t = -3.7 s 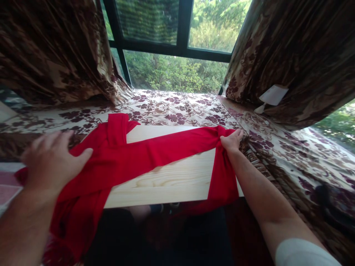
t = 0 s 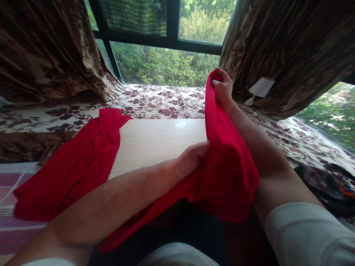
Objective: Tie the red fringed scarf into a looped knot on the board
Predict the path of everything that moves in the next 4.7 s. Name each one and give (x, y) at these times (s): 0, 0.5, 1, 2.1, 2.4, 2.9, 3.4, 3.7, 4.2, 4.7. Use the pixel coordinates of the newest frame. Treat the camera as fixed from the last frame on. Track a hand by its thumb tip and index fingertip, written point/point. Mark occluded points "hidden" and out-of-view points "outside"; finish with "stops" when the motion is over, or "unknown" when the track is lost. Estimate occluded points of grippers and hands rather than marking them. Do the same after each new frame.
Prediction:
red fringed scarf: (227, 159) (219, 152) (187, 113) (191, 162) (175, 164) (155, 153) (145, 145) (152, 149) (162, 144) (172, 144)
left hand: (224, 148)/(238, 156) (224, 160)/(228, 153) (187, 166)/(193, 156) (149, 15)/(152, 28) outside/(162, 2) unknown
right hand: (212, 83)/(215, 69) (206, 77)/(209, 63) unknown

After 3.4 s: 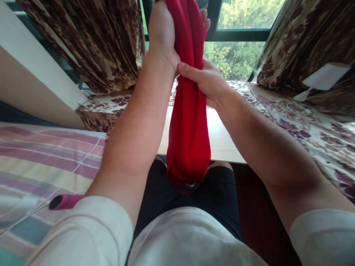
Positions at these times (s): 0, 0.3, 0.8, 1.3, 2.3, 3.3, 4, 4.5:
red fringed scarf: (189, 115) (191, 120) (197, 121) (204, 124) (192, 136) (185, 139) (178, 135) (177, 138)
left hand: (163, 17)/outside (164, 40)/(176, 20) (188, 89)/(207, 90) (203, 128)/(217, 131) (191, 121)/(192, 123) (189, 110)/(192, 107) (187, 118)/(191, 120) (188, 121)/(189, 123)
right hand: (179, 67)/(178, 63) (180, 99)/(181, 92) (196, 74)/(198, 71) (212, 78)/(215, 79) unknown

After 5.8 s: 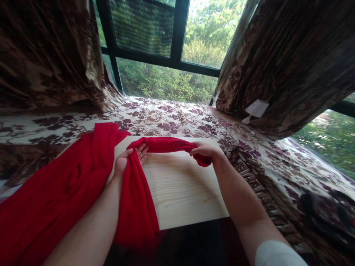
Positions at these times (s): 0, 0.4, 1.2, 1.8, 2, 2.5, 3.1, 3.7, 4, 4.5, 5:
red fringed scarf: (136, 170) (139, 170) (152, 168) (151, 183) (150, 181) (148, 184) (151, 164) (154, 160) (160, 169) (166, 173) (162, 184)
left hand: (135, 150)/(138, 145) (142, 148)/(146, 142) (152, 154)/(150, 142) (157, 169)/(159, 161) (156, 166)/(156, 159) (137, 177)/(163, 171) (143, 183)/(155, 178) (148, 186)/(157, 181) (148, 161)/(149, 158) (159, 175)/(166, 163) (156, 167)/(154, 174)
right hand: (190, 155)/(189, 153) (187, 156)/(182, 144) (184, 152)/(182, 141) (189, 149)/(188, 149) (188, 150)/(188, 150) (190, 150)/(187, 149) (189, 157)/(182, 155) (186, 159)/(178, 154) (191, 154)/(187, 150) (192, 153)/(186, 149) (192, 147)/(191, 144)

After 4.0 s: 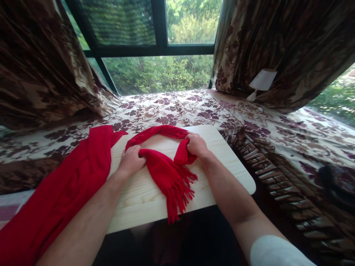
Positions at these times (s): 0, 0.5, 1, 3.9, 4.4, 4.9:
red fringed scarf: (158, 163) (163, 166) (160, 177) hidden (153, 169) (162, 182)
left hand: (145, 156)/(145, 154) (155, 169)/(161, 156) (150, 162)/(150, 169) unknown
right hand: (188, 143)/(183, 140) (188, 143)/(182, 140) (188, 137)/(187, 133) (138, 117)/(136, 100) (147, 168)/(146, 161) (153, 153)/(155, 149)

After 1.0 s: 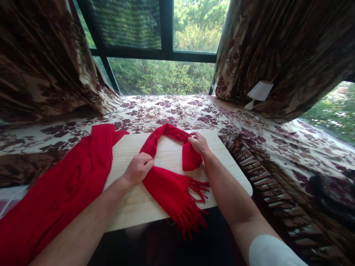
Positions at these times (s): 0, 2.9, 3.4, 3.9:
red fringed scarf: (161, 177) hidden (157, 169) (166, 182)
right hand: (189, 140)/(188, 136) (148, 118)/(147, 102) (154, 167)/(153, 160) (160, 153)/(162, 149)

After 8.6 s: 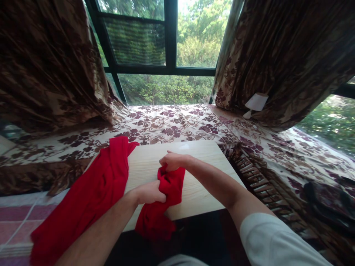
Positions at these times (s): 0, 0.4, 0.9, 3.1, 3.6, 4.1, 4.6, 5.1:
red fringed scarf: (169, 192) (165, 184) (164, 175) (154, 167) (153, 174) (153, 177) (152, 179) (156, 180)
left hand: (164, 200)/(170, 196) (161, 197)/(167, 188) (154, 190)/(160, 186) (153, 155)/(143, 147) (152, 167)/(154, 160) (161, 167)/(153, 154) (149, 174)/(154, 165) (154, 167)/(151, 160)
right hand: (169, 167)/(166, 167) (175, 129)/(172, 127) (185, 120)/(186, 120) (197, 159)/(197, 153) (187, 161)/(186, 154) (171, 170)/(175, 165) (185, 172)/(185, 169) (179, 166)/(169, 161)

